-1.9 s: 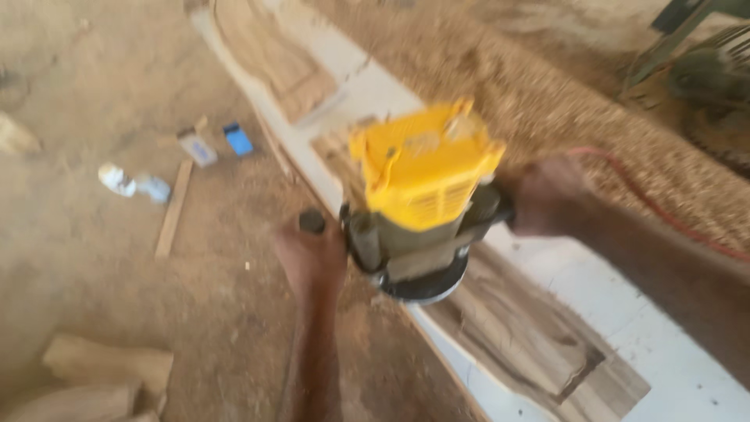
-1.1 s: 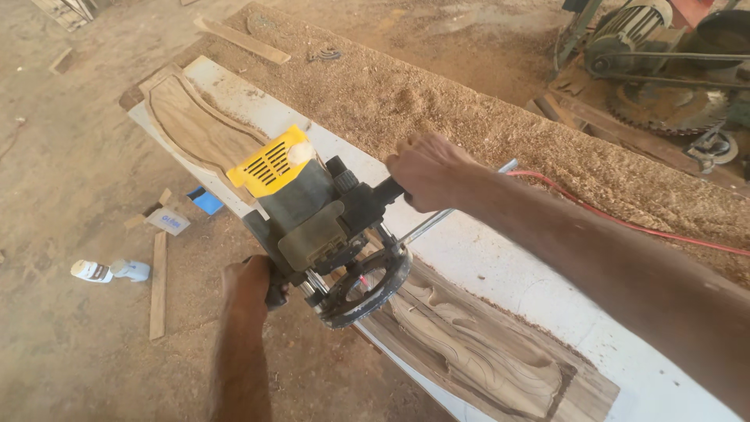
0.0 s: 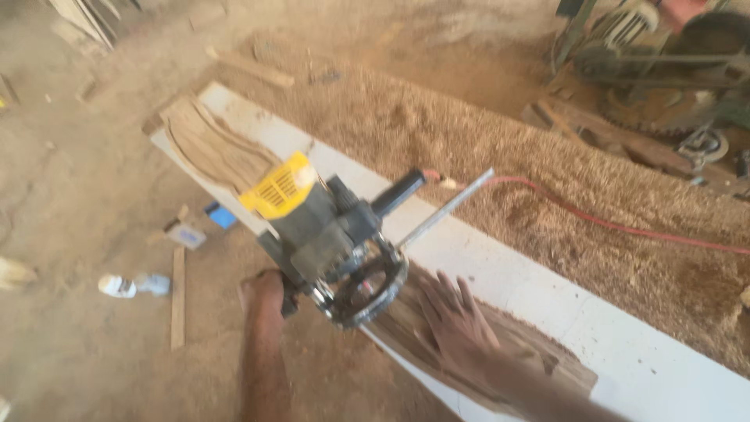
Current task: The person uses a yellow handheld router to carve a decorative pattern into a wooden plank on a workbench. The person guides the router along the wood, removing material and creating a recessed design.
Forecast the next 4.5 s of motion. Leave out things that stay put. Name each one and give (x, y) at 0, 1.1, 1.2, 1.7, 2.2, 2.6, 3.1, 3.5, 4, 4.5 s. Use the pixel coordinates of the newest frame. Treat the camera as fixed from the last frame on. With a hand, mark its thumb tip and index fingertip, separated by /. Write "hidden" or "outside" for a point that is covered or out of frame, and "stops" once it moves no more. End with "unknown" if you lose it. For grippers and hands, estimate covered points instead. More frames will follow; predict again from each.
yellow and black plunge router: (322, 240) (325, 238) (325, 235) (315, 229) (319, 232) (329, 234) (328, 234) (337, 239) (367, 254) (382, 270)
left hand: (278, 270)/(291, 274) (284, 251)/(295, 263) (284, 247)/(294, 262) (285, 247)/(296, 257) (285, 244)/(300, 255) (288, 244)/(295, 260) (286, 250)/(293, 261) (288, 268)/(300, 277) (304, 282)/(308, 291) (309, 297)/(311, 308)
right hand: (415, 328)/(421, 286) (416, 298)/(441, 291) (418, 288)/(444, 290) (417, 289)/(443, 291) (440, 278)/(441, 278) (427, 294)/(416, 265) (443, 298)/(433, 271) (457, 216)/(435, 180) (445, 232)/(434, 225) (457, 254)/(449, 240)

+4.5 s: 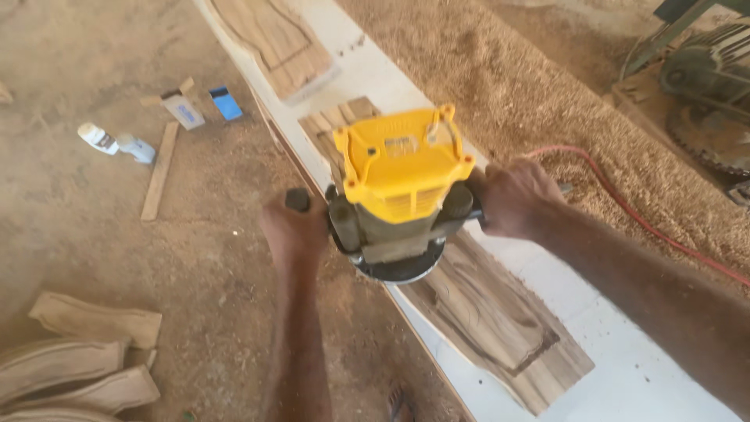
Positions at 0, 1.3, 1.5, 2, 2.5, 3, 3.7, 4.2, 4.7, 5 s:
yellow and black plunge router: (401, 199) (417, 164) (420, 164) (421, 163) (414, 168) (414, 167) (425, 159) (428, 154) (432, 154) (435, 154)
left hand: (314, 200)/(312, 212) (317, 202)/(319, 206) (317, 203)/(318, 206) (318, 199)/(319, 205) (319, 179)/(320, 183) (335, 151)/(329, 161) (336, 155)/(333, 158) (340, 148)/(334, 157) stops
right hand: (485, 210)/(482, 193) (489, 166)/(486, 149) (488, 163)/(495, 154) (492, 158)/(493, 150) (501, 186)/(513, 185) (491, 207)/(515, 211) (503, 199)/(526, 205) (504, 207)/(525, 206) (500, 206)/(521, 209) (507, 207)/(524, 209)

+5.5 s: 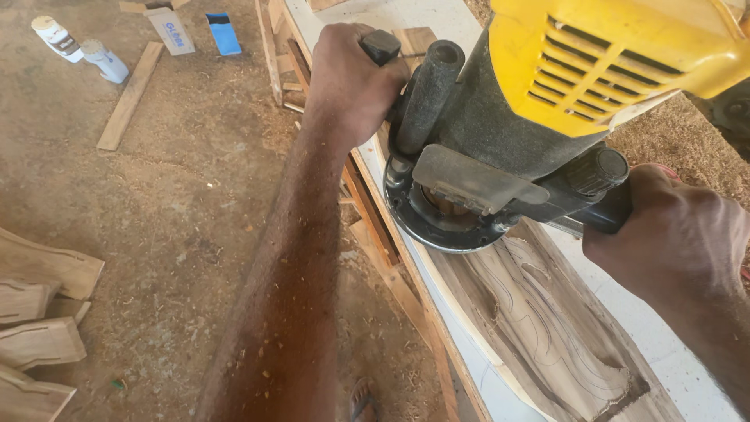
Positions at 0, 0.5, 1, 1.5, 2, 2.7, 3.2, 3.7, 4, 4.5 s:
yellow and black plunge router: (530, 111) (533, 112) (533, 115) (533, 117) (534, 119) (535, 123) stops
left hand: (394, 70)/(388, 88) (391, 71)/(383, 87) (391, 71)/(380, 86) (390, 71)/(383, 81) (388, 72)/(378, 85) (383, 76)/(373, 89) (377, 75)/(366, 88) stops
right hand: (607, 214)/(630, 212) (602, 206)/(634, 207) (605, 206)/(636, 206) (605, 200)/(635, 205) (601, 198)/(631, 197) (600, 206)/(627, 186) (602, 200)/(629, 186) (599, 211)/(626, 178) (605, 210)/(630, 181) (600, 207)/(619, 176)

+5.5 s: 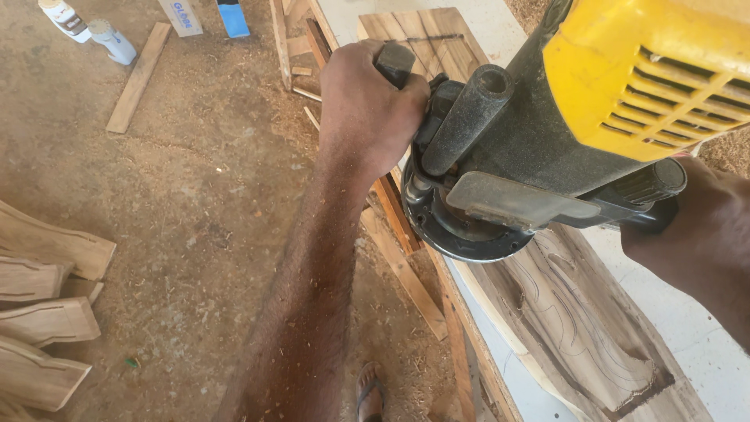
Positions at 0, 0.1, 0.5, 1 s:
yellow and black plunge router: (577, 135) (574, 135) (571, 137) (558, 106)
left hand: (409, 82)/(401, 99) (406, 84)/(401, 102) (399, 92)/(398, 103) (394, 94)/(386, 100)
right hand: (625, 200)/(640, 171) (625, 202)/(639, 167) (627, 202)/(636, 175) (610, 139)/(604, 87)

